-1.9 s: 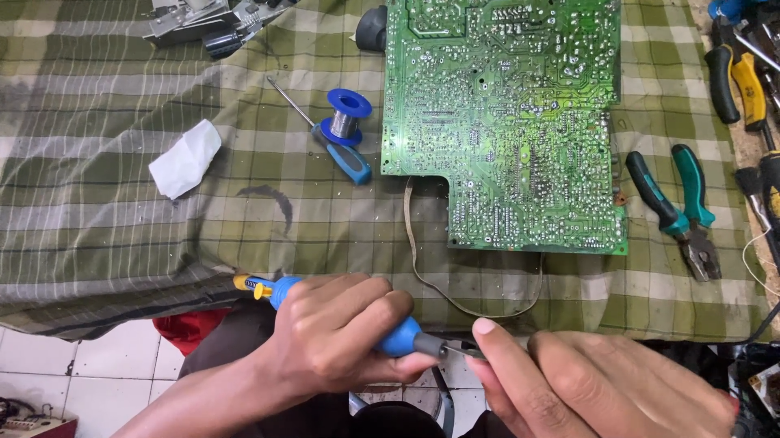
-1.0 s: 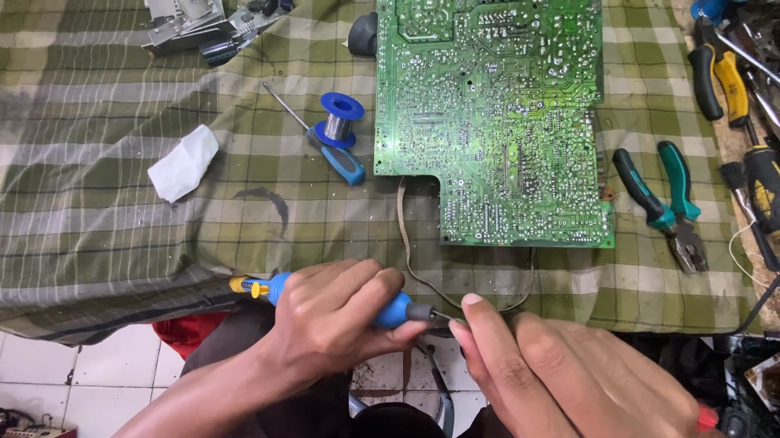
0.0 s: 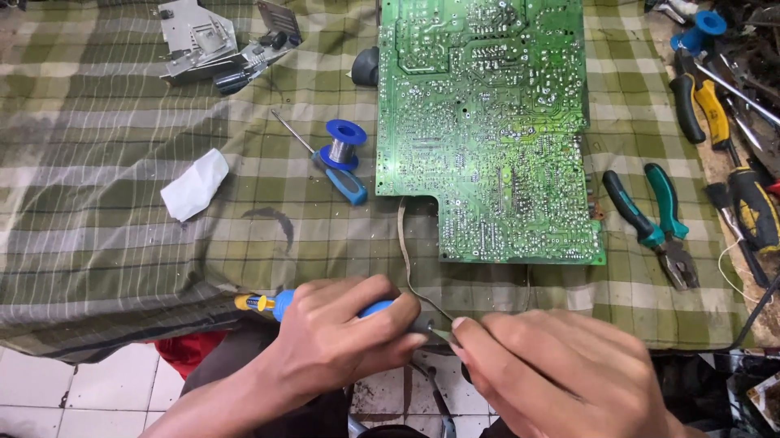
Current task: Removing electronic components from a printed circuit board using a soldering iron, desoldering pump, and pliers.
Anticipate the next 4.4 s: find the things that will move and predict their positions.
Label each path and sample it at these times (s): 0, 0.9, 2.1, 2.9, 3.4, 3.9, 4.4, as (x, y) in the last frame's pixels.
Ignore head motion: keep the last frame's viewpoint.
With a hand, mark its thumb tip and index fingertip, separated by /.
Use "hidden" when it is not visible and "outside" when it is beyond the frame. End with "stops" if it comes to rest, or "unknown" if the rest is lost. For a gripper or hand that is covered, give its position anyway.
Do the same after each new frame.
blue and yellow desoldering pump: (344, 310) (345, 307) (347, 310) (348, 327) (352, 329) (353, 324) (350, 321)
red utility knife: (542, 383) (541, 368) (548, 352) (557, 348) (564, 347) (583, 348) (585, 341)
left hand: (422, 332)/(409, 308) (423, 324)/(408, 305) (425, 332)/(409, 308) (431, 372)/(415, 332) (436, 371)/(420, 332) (438, 362)/(420, 326) (449, 344)/(426, 320)
right hand: (471, 354)/(462, 338) (461, 335)/(464, 317) (494, 332)/(464, 321) (473, 357)/(469, 346) (487, 379)/(474, 359) (499, 366)/(479, 347) (498, 364)/(488, 352)

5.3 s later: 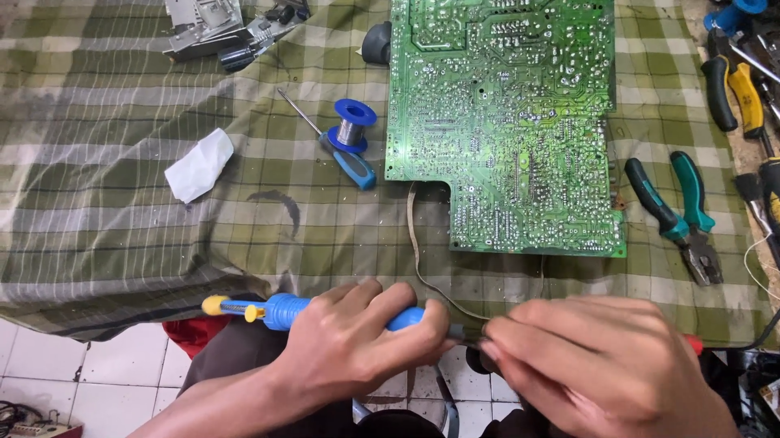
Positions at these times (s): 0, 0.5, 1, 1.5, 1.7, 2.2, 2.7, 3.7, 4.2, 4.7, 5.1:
blue and yellow desoldering pump: (341, 318) (335, 315) (332, 314) (331, 313) (329, 315) (335, 315) (331, 315) (327, 335) (307, 339) (309, 340) (319, 338)
red utility knife: (585, 341) (575, 334) (566, 349) (551, 367) (547, 366) (551, 343) (557, 338) (560, 363) (537, 349) (541, 359) (578, 354)
left hand: (452, 336)/(436, 306) (449, 320)/(431, 301) (446, 313)/(425, 289) (444, 321)/(420, 292) (443, 323)/(419, 294) (442, 330)/(413, 299) (440, 321)/(417, 295) (438, 401)/(412, 330) (405, 390)/(396, 332) (410, 403)/(391, 341) (428, 397)/(403, 339)
right hand: (497, 356)/(495, 338) (485, 331)/(491, 322) (485, 327)/(481, 322) (467, 344)/(475, 330) (464, 343)/(471, 330) (471, 315)/(461, 310) (474, 325)/(460, 314) (528, 386)/(473, 345) (445, 388)/(438, 368) (462, 383)/(454, 362) (472, 361)/(489, 357)

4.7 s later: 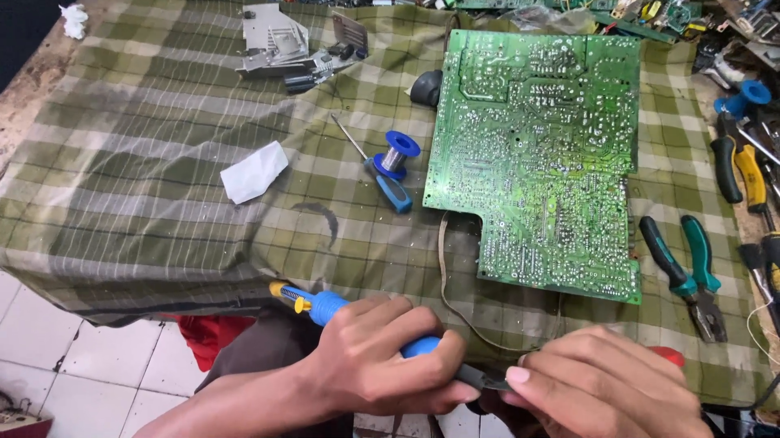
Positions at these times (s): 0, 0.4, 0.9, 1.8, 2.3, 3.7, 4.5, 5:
blue and yellow desoldering pump: (380, 332) (388, 332) (390, 331) (399, 342) (397, 332) (394, 329) (384, 318) (386, 321)
red utility knife: (591, 369) (613, 373) (621, 380) (642, 383) (626, 382) (608, 383) (597, 364) (719, 269)
left hand: (474, 394)/(449, 344) (487, 393)/(459, 344) (500, 381)/(468, 340) (506, 396)/(480, 352) (496, 381)/(470, 340) (493, 366)/(462, 331) (481, 345)/(455, 317) (475, 345)/(456, 316)
right hand: (515, 385)/(512, 365) (519, 371)/(533, 369) (523, 356)/(537, 368) (537, 381)/(552, 347) (541, 364)/(550, 357) (529, 366)/(531, 366) (511, 356)/(516, 361) (677, 212)/(692, 237)

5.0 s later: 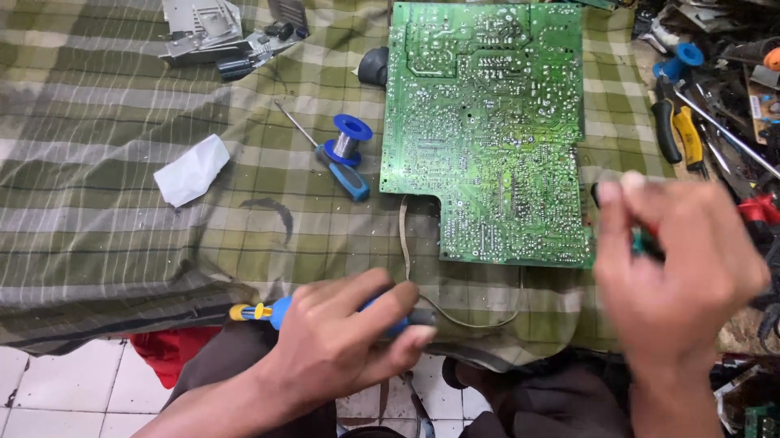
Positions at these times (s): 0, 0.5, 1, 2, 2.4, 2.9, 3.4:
blue and yellow desoldering pump: (335, 316) (330, 314) (338, 317) (369, 321) (395, 305) (384, 304) (375, 311)
left hand: (429, 330)/(410, 301) (410, 326)/(406, 303) (420, 338)/(415, 313) (423, 335)/(410, 315) (433, 311)/(404, 303) (425, 301)/(398, 308) (417, 311)/(392, 314)
right hand: (615, 174)/(630, 198) (625, 169)/(639, 151) (443, 335)/(437, 321) (713, 186)/(694, 189) outside (774, 217)/outside (745, 210)/outside

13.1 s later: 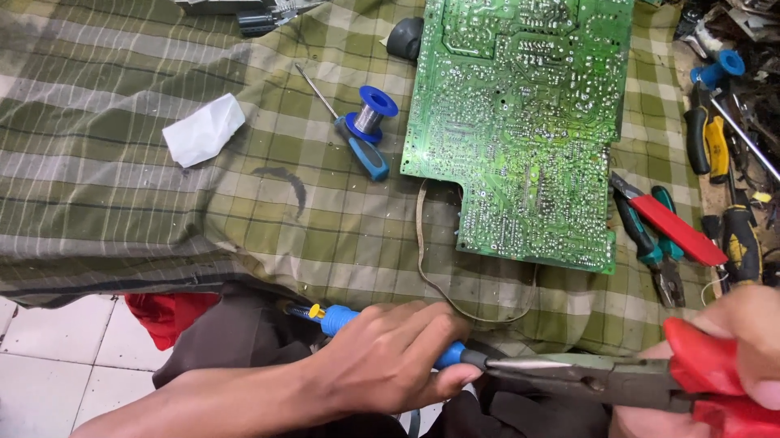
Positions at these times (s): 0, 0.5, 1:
red-handled needle-nose pliers: hidden (661, 356) (701, 327)
left hand: (472, 375)/(454, 339) (480, 387)/(453, 352) (476, 380)/(441, 351)

